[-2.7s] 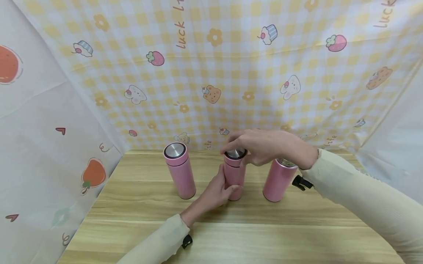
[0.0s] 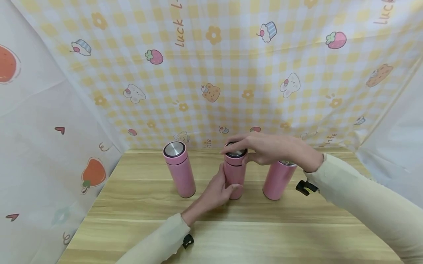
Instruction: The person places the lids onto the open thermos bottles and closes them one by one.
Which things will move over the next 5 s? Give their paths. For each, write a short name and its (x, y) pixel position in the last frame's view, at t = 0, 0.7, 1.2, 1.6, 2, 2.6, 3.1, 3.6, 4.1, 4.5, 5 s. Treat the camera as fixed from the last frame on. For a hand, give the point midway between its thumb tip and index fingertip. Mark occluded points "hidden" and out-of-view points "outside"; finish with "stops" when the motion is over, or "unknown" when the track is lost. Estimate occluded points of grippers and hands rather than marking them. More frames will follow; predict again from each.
pink thermos lid with steel top: hidden hidden hidden hidden hidden hidden (351, 190) (351, 190) (351, 190) (351, 190) (343, 172)
left hand: (235, 173) (235, 173) (234, 174) (234, 173) (234, 173) (234, 173) (228, 177) (221, 209) (268, 202) (275, 177) (280, 175)
right hand: (230, 160) (231, 159) (231, 158) (231, 158) (231, 158) (230, 160) (274, 147) (334, 164) (343, 193) (344, 192) (335, 173)

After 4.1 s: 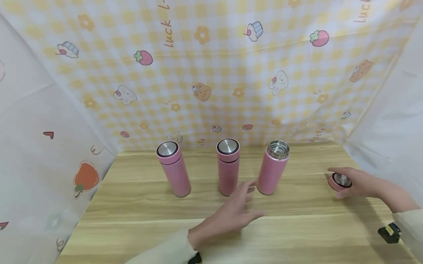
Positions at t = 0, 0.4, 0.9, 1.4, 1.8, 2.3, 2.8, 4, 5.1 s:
pink thermos lid with steel top: (340, 181) (339, 181) (330, 164) (303, 138) (282, 143) (278, 145) stops
left hand: (260, 196) (266, 173) (272, 170) stops
right hand: (332, 185) (332, 184) (323, 166) (296, 141) (275, 148) (271, 151) (270, 152) (275, 150) (275, 153)

